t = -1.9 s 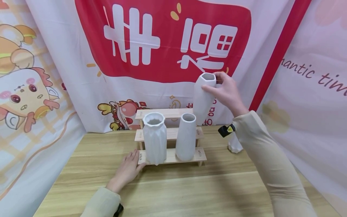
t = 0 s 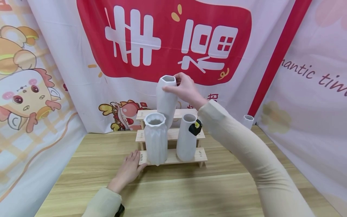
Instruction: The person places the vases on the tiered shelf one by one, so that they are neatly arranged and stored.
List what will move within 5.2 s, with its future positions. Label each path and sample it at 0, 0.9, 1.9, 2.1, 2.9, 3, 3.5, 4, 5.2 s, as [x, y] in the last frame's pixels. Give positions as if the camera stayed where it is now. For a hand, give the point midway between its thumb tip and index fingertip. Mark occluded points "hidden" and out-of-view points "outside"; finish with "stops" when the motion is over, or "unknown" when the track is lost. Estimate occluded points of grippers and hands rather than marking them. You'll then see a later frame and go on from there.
white faceted vase with hexagonal mouth: [166, 101] [158, 104] [153, 105] stops
right hand: [165, 84] [155, 92] [150, 96] [150, 96] [157, 90] [159, 89] [173, 83] [192, 82] [230, 88]

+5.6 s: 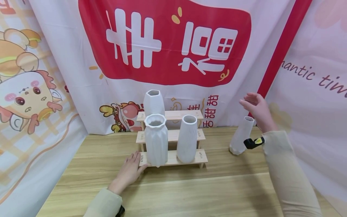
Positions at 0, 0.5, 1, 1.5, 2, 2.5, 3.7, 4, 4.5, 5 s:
right hand: [241, 97] [248, 106] [248, 113] [248, 119] [245, 123] [243, 126] [242, 129] stops

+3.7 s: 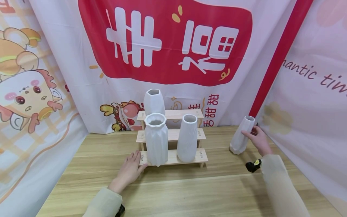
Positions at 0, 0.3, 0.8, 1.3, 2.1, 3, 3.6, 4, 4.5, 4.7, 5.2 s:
white tapered narrow-neck vase: [241, 136] [241, 136] [241, 136] [241, 135] [242, 134] [240, 125] [235, 119] [230, 116] [222, 113] [219, 112] [209, 111]
right hand: [243, 128] [243, 128] [242, 129] [242, 128] [243, 127] [241, 118] [236, 112] [231, 108] [222, 105] [218, 104] [208, 104]

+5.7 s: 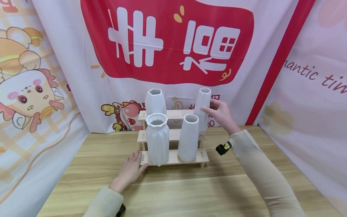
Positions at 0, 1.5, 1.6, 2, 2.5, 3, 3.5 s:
white tapered narrow-neck vase: [202, 110] [188, 108] stops
right hand: [200, 104] [186, 106] stops

